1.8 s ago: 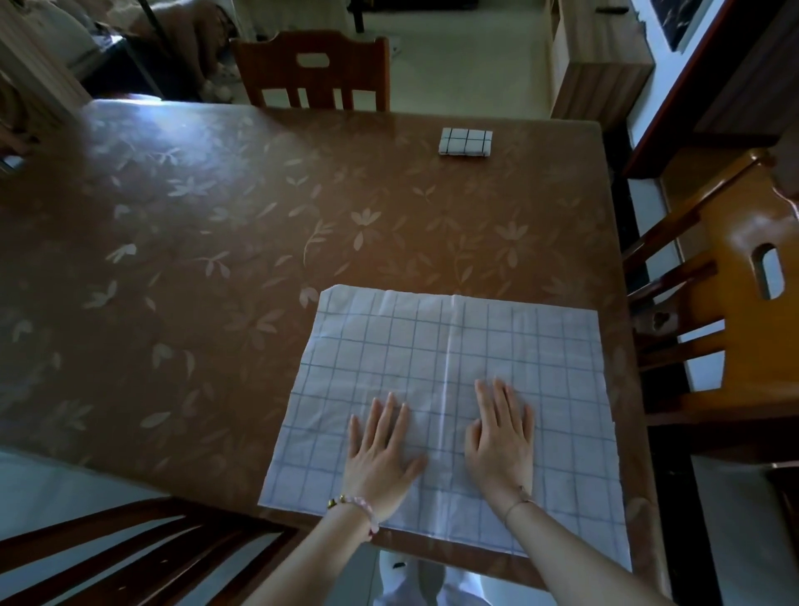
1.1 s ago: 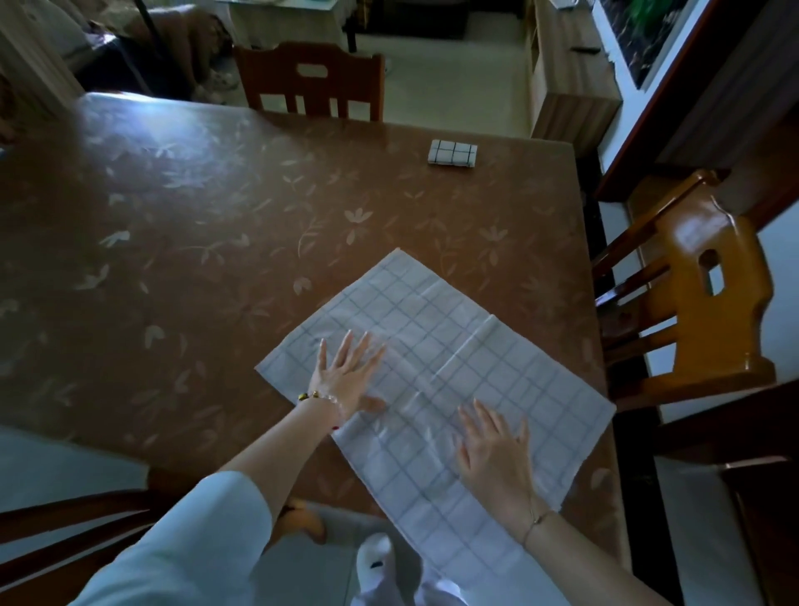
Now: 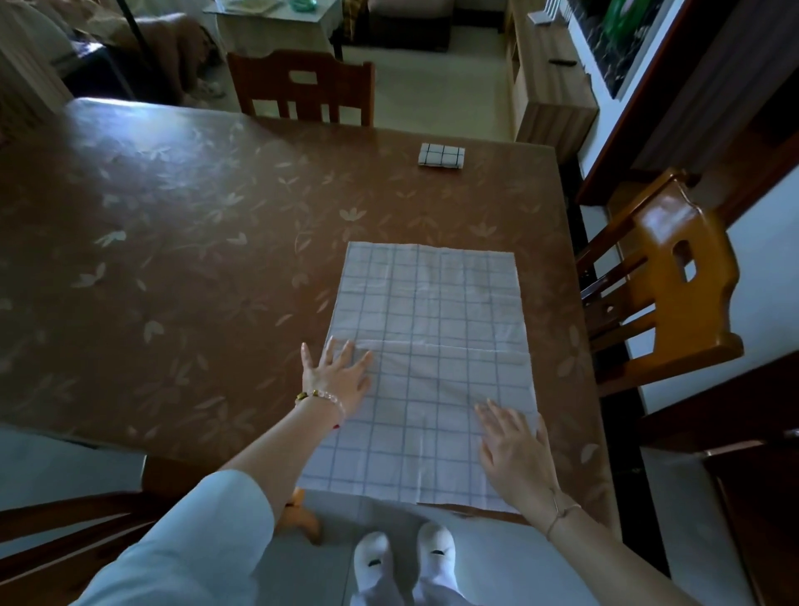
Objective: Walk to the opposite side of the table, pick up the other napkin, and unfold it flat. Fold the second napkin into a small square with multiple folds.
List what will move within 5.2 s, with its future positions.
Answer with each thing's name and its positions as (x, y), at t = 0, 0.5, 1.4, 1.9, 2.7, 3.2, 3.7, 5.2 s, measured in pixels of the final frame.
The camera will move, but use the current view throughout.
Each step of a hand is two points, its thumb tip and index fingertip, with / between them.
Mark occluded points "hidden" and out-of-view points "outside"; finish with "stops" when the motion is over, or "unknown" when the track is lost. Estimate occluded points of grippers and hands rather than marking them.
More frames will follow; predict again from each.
white napkin with black grid pattern: (427, 355) (429, 357) (429, 350) (428, 318) (431, 278) (432, 283) (433, 284) (432, 315)
left hand: (367, 372)/(370, 346) (406, 512)/(407, 458) (363, 436)/(363, 435) (369, 295)/(370, 296) (389, 245)/(391, 243) (388, 250)/(389, 247) (388, 237)/(390, 229) (324, 350)/(325, 351)
right hand: (482, 443)/(482, 419) (445, 501)/(441, 452) (480, 448)/(478, 448) (479, 308)/(485, 308) (470, 260)/(472, 255) (471, 260)/(474, 255) (478, 239)/(484, 226) (534, 366)/(535, 371)

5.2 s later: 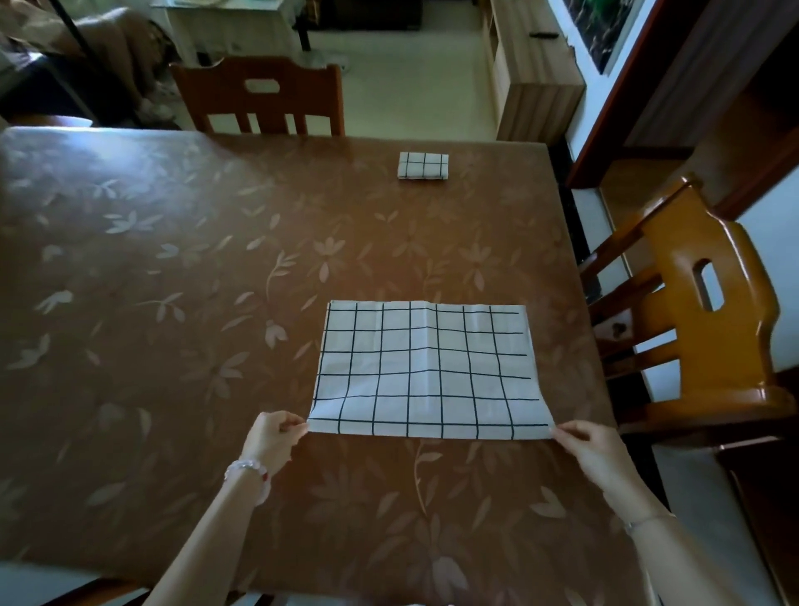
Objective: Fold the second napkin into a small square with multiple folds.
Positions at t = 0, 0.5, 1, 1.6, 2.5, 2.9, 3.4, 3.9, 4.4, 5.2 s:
white napkin with black grid pattern: (427, 369) (424, 380) (424, 380) (424, 380) (424, 380) (424, 378) (420, 398) (419, 379) (418, 365) (419, 363)
left hand: (307, 423)/(309, 425) (322, 430)/(330, 418) (408, 457)/(398, 423) (380, 447)/(376, 416) (370, 481)/(387, 442) (336, 471)/(360, 436) (337, 476)/(345, 467) (335, 358)/(341, 354) (345, 328)/(349, 330) (380, 347)/(385, 327)
right hand: (548, 427)/(549, 430) (538, 435)/(537, 414) (440, 446)/(449, 410) (467, 442)/(466, 409) (460, 474)/(452, 444) (480, 464)/(465, 444) (483, 476)/(477, 469) (478, 360)/(471, 357) (466, 327)/(463, 329) (458, 333)/(455, 311)

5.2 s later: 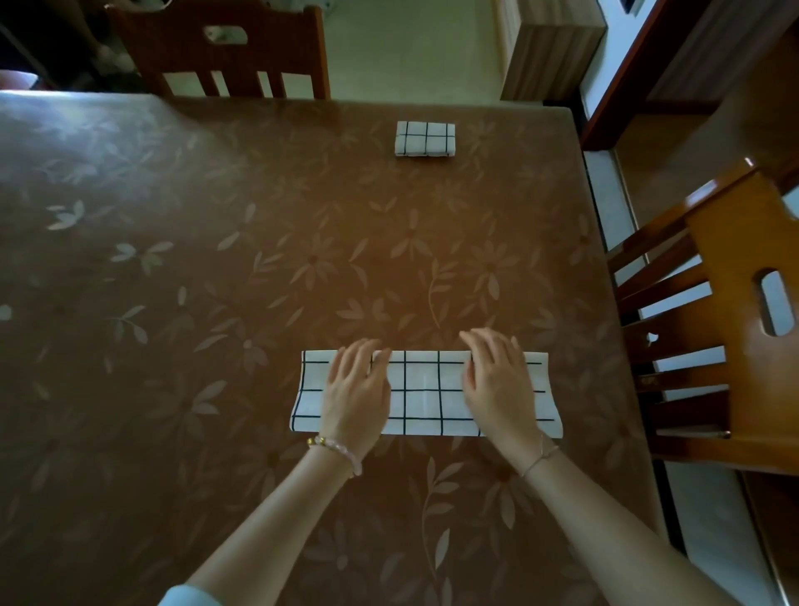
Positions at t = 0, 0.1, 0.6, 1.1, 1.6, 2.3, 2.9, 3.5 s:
white napkin with black grid pattern: (424, 392) (424, 392) (424, 392) (424, 392) (422, 394) (419, 409) (403, 464) (403, 472)
left hand: (378, 377)/(384, 353) (401, 387)/(403, 358) (420, 398)/(414, 362) (340, 393)/(336, 354) (325, 418)/(330, 402) (361, 421)/(367, 413) (359, 503)/(364, 477) (370, 573)/(372, 516)
right hand: (471, 361)/(468, 333) (452, 376)/(448, 346) (431, 393)/(438, 357) (513, 393)/(523, 358) (498, 371)/(494, 343) (496, 407)/(489, 394) (471, 509)/(461, 490) (463, 524)/(456, 478)

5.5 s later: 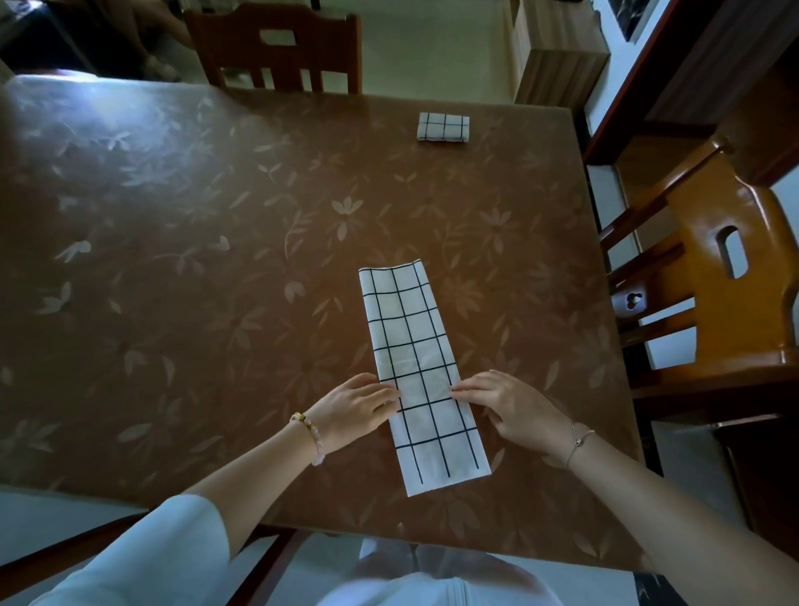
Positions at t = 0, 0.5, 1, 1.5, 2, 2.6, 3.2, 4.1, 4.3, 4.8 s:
white napkin with black grid pattern: (418, 369) (419, 368) (420, 364) (411, 392) (409, 394) (400, 380) (400, 368) (412, 358) stops
right hand: (492, 404)/(449, 387) (496, 402)/(451, 386) (496, 402)/(453, 382) (483, 454)/(447, 415) (454, 415)/(444, 406) (440, 387)/(440, 385) (430, 362)/(433, 360) (444, 338)/(442, 339) (447, 334)/(445, 336) (431, 352)/(424, 329)

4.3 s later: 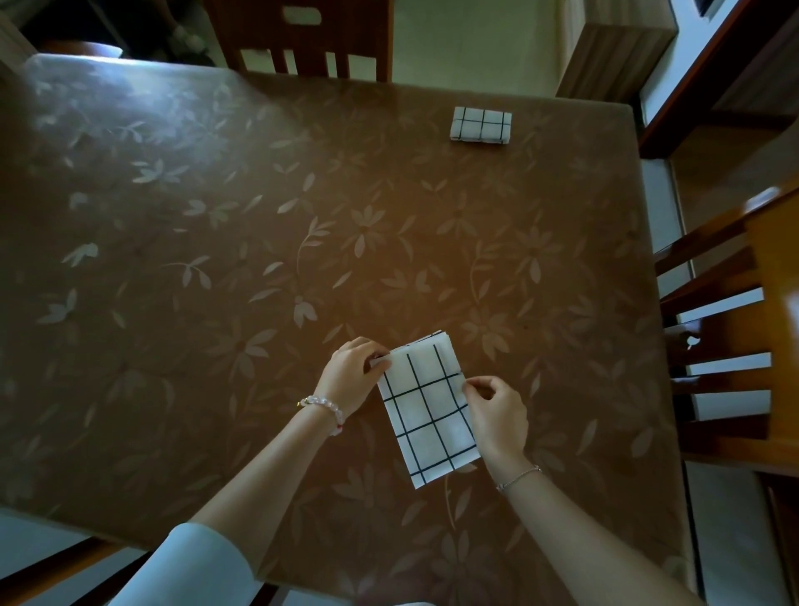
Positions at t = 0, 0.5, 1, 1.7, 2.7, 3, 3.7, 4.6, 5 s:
white napkin with black grid pattern: (429, 407) (427, 404) (430, 406) (430, 406) (430, 406) (430, 406) (430, 406) (430, 401) (436, 444)
left hand: (387, 358)/(388, 355) (383, 355)/(383, 357) (388, 364)/(388, 352) (436, 464)/(414, 384) (405, 411)/(379, 353) (404, 417)/(378, 352) (426, 457)/(416, 418) (416, 487)/(420, 452) (407, 523)/(418, 497)
right hand: (469, 379)/(467, 381) (450, 402)/(443, 373) (446, 412)/(441, 381) (515, 412)/(506, 391) (454, 446)/(450, 409) (437, 391)/(427, 357) (472, 425)/(449, 401) (483, 461)/(454, 412) (489, 496)/(463, 468)

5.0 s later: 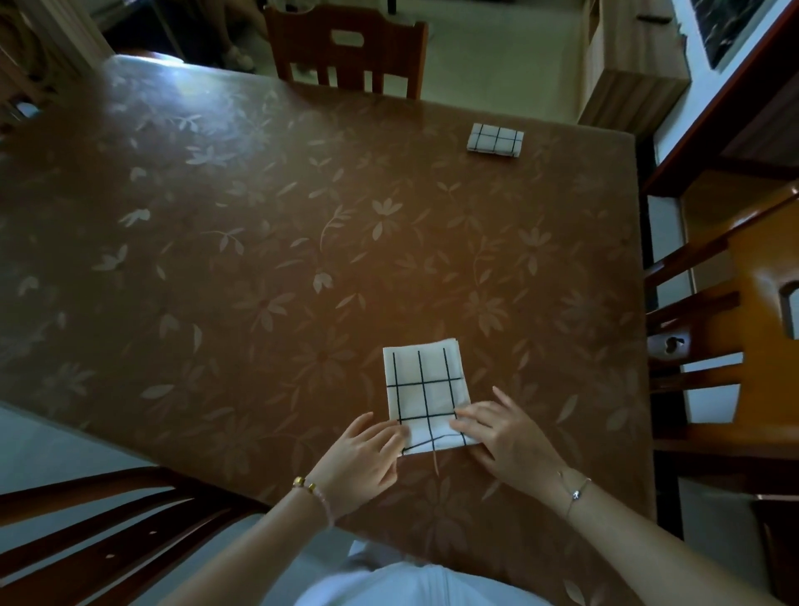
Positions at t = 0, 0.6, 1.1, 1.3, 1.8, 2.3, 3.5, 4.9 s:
white napkin with black grid pattern: (428, 396) (430, 430) (432, 416) (433, 412) (433, 405) (434, 404) (442, 361) (457, 442)
left hand: (396, 459)/(408, 442) (385, 470)/(393, 457) (391, 413)/(386, 419) (389, 404)/(386, 413) (394, 387)/(391, 402) (397, 386)/(389, 384) (415, 376)/(409, 373) (454, 367)/(441, 399)
right hand: (473, 451)/(451, 423) (467, 492)/(447, 465) (460, 433)/(468, 441) (463, 416)/(473, 428) (468, 407)/(471, 417) (472, 402)/(479, 406) (457, 376)/(451, 368) (518, 398)/(494, 428)

